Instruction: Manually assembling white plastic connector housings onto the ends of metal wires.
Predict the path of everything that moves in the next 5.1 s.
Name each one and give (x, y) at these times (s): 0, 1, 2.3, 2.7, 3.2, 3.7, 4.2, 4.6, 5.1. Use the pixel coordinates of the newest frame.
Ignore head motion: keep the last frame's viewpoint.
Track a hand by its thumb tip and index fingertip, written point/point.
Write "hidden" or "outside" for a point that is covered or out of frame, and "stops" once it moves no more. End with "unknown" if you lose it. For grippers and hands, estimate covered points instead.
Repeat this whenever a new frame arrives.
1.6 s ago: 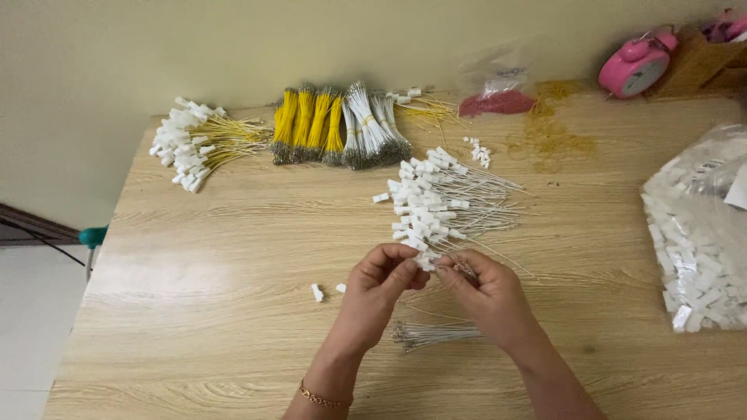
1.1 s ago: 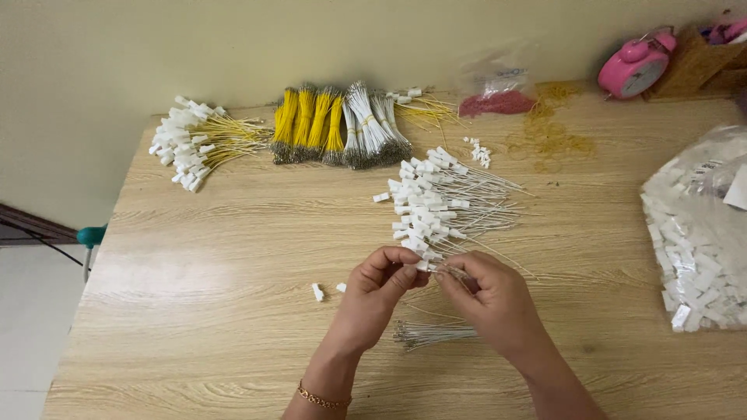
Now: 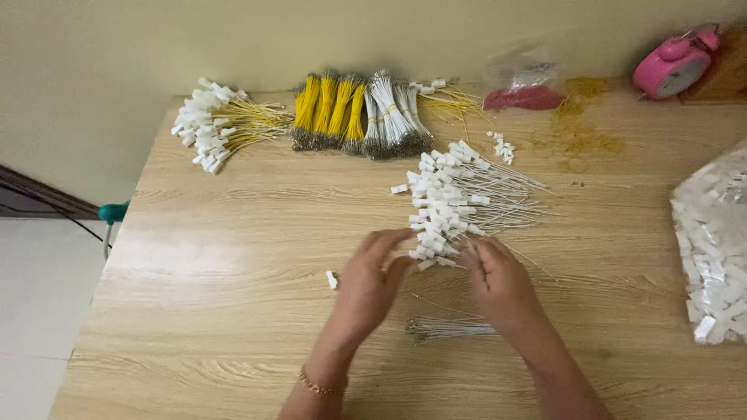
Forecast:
white plastic connector housing: (331, 280) (331, 280) (331, 280) (331, 280) (331, 280) (331, 280) (331, 280) (375, 268) (435, 252)
small bunch of white wires: (469, 251) (476, 255) (486, 261) (482, 262) (484, 264) (475, 258) (461, 261) (473, 233) (485, 252)
left hand: (411, 262)/(412, 244) (438, 258)/(443, 248) (428, 249)/(427, 233) (432, 254)/(433, 237) (430, 253)/(433, 239) (432, 251)/(432, 238) (427, 253)/(427, 241) (340, 282)/(325, 261) (427, 254)/(434, 248)
right hand: (464, 255)/(460, 256) (462, 261)/(459, 258) (467, 262)/(462, 252) (464, 267)/(466, 257) (465, 268)/(466, 261) (460, 263)/(461, 258) (447, 259)/(451, 260) (467, 239)/(467, 230) (470, 258)/(462, 259)

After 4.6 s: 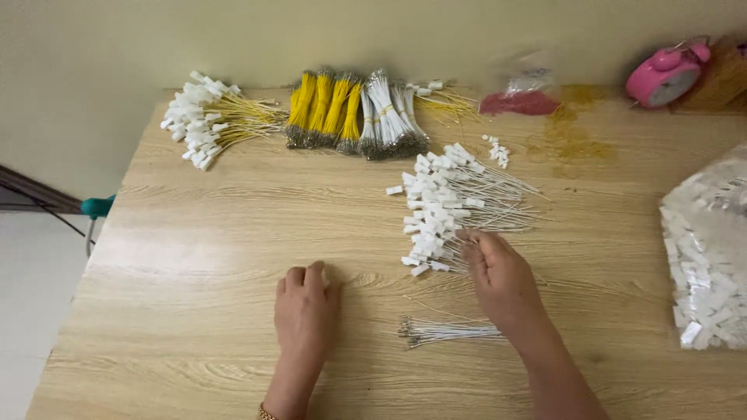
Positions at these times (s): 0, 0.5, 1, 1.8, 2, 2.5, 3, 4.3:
white plastic connector housing: (369, 272) (431, 257) (436, 260) (441, 259) (441, 256) (432, 246) hidden hidden
small bunch of white wires: (469, 239) (480, 257) (490, 263) (474, 265) (469, 265) (422, 299) hidden hidden
left hand: (335, 285)/(319, 264) (423, 259)/(430, 252) (423, 260)/(432, 250) (427, 257)/(434, 252) (428, 253)/(434, 246) (426, 247)/(429, 238) (370, 236)/(370, 222) (670, 307)/(683, 276)
right hand: (463, 245)/(463, 236) (466, 263)/(457, 264) (471, 267)/(467, 265) (458, 265)/(461, 267) (455, 261)/(459, 264) (426, 311)/(431, 288) (457, 285)/(464, 286) (743, 208)/outside

